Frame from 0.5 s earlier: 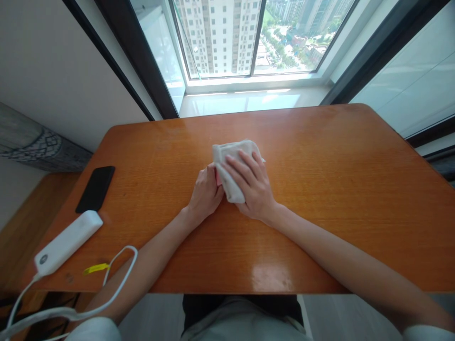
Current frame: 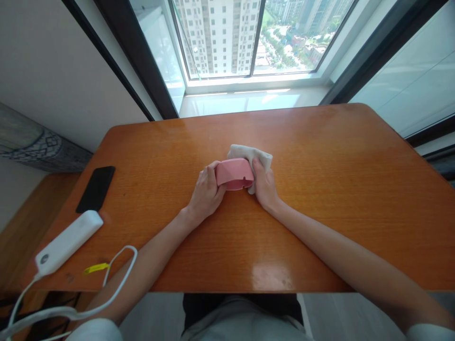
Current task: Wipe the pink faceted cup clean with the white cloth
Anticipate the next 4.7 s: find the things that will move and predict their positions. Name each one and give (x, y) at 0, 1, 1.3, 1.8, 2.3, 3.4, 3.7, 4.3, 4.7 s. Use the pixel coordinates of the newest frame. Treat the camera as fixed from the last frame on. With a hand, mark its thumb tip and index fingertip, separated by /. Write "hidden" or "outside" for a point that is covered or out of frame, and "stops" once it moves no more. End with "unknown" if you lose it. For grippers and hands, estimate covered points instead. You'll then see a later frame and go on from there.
pink faceted cup: (234, 173) (232, 177) (226, 178) (217, 181) (227, 173) (220, 177) (227, 173) (223, 176) (221, 177)
white cloth: (251, 158) (245, 157) (230, 167) (229, 165) (245, 153) (234, 166) (245, 154) (223, 170) (233, 165)
left hand: (223, 180)/(222, 166) (234, 186)/(228, 164) (232, 185)/(226, 166) stops
right hand: (256, 157)/(247, 174) (246, 174)/(238, 156) (232, 191)/(226, 165) (232, 190)/(225, 163) (244, 171)/(236, 151) (237, 185)/(229, 160) (245, 171)/(236, 149) (228, 197)/(217, 172) (236, 184)/(227, 159)

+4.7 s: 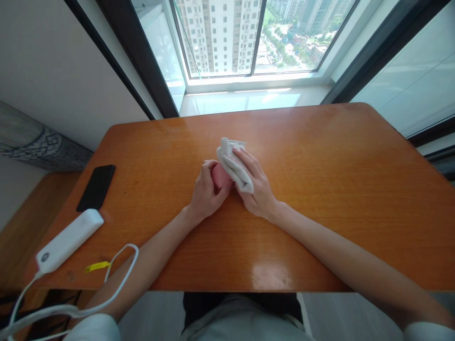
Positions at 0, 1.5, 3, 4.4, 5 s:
pink faceted cup: (221, 176) (232, 173) (224, 181) (221, 183) (231, 175)
white cloth: (234, 164) (251, 154) (233, 166) (229, 167) (247, 154)
left hand: (230, 182)/(220, 165) (230, 189)/(227, 159) (235, 188)/(229, 168) stops
right hand: (237, 183)/(227, 158) (252, 167)/(241, 157) (238, 184)/(227, 161) (236, 189)/(226, 164) (249, 166)/(235, 154)

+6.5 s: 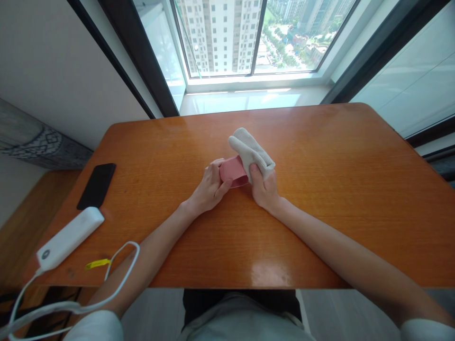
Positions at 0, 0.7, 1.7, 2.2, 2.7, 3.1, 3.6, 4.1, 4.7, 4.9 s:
pink faceted cup: (233, 172) (236, 174) (234, 176) (232, 176) (228, 181) (229, 178) (223, 183) (226, 180) (230, 175) (223, 183)
white cloth: (251, 152) (250, 156) (251, 157) (249, 157) (236, 166) (241, 159) (231, 167) (223, 173) (248, 155) (232, 169)
left hand: (231, 181)/(227, 163) (239, 189)/(232, 164) (239, 192)/(230, 166) (238, 191)/(230, 165) (236, 191)/(228, 168) (237, 191)/(229, 167) (236, 190)/(227, 169) (235, 187)/(230, 171) (238, 188)/(228, 167) (235, 188)/(227, 173)
right hand: (252, 165)/(241, 157) (256, 155)/(243, 165) (253, 166)/(240, 159) (249, 168)/(238, 161) (241, 182)/(231, 162) (245, 174)/(234, 161) (235, 186)/(227, 163) (229, 199)/(217, 178) (251, 164)/(239, 160) (238, 189)/(227, 167)

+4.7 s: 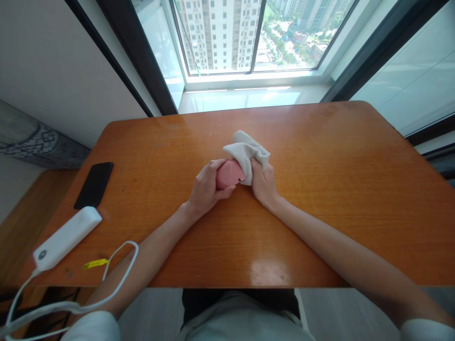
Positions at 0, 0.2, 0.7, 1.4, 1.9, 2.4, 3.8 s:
pink faceted cup: (229, 174) (221, 182) (224, 179) (227, 174) (225, 177) (228, 172) hidden
white cloth: (247, 153) (230, 168) (227, 169) (246, 157) (242, 157) (245, 157) (229, 170)
left hand: (236, 187)/(227, 165) (234, 187)/(225, 171) (234, 186)/(225, 174) (235, 186)/(224, 164) (234, 186)/(225, 166) (235, 185)/(224, 162) (236, 189)/(224, 181)
right hand: (250, 163)/(238, 159) (236, 188)/(226, 166) (236, 188)/(225, 167) (248, 164)/(235, 157) (245, 167)/(233, 161) (250, 155)/(240, 165) (237, 186)/(227, 164)

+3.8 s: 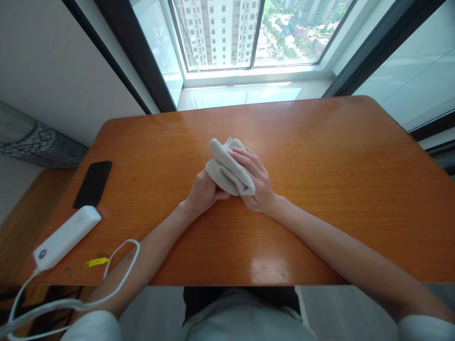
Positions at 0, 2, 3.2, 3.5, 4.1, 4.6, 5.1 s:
white cloth: (230, 168) (237, 161) (237, 163) (236, 164) (223, 168) (227, 164) (225, 168)
right hand: (238, 184)/(227, 162) (245, 168)/(233, 159) (245, 169)/(234, 158) (245, 169)/(235, 152) (228, 199)/(214, 175) (232, 191)/(222, 163) (233, 194)/(220, 170)

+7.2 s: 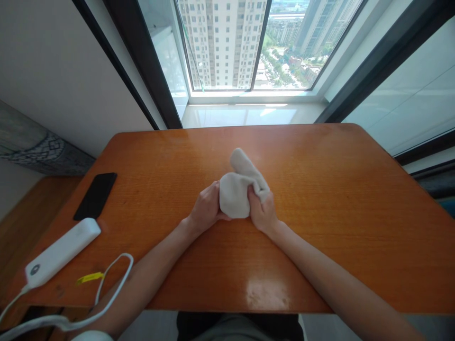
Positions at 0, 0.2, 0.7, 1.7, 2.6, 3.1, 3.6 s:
pink faceted cup: (223, 205) (222, 205) (225, 202) (229, 196) (229, 204) hidden hidden
white cloth: (241, 186) (244, 184) (231, 189) (248, 182) (248, 184) (242, 183) (240, 185)
left hand: (235, 206)/(229, 190) (238, 209)/(229, 188) (234, 205)/(229, 194) (239, 209)/(230, 181) (236, 209)/(232, 191) (233, 207)/(226, 193) (231, 205)/(224, 194)
right hand: (248, 188)/(238, 180) (250, 188)/(240, 181) (235, 208)/(226, 188) (256, 175)/(246, 177) (257, 180)/(246, 176) (253, 186)/(242, 175) (249, 191)/(239, 175)

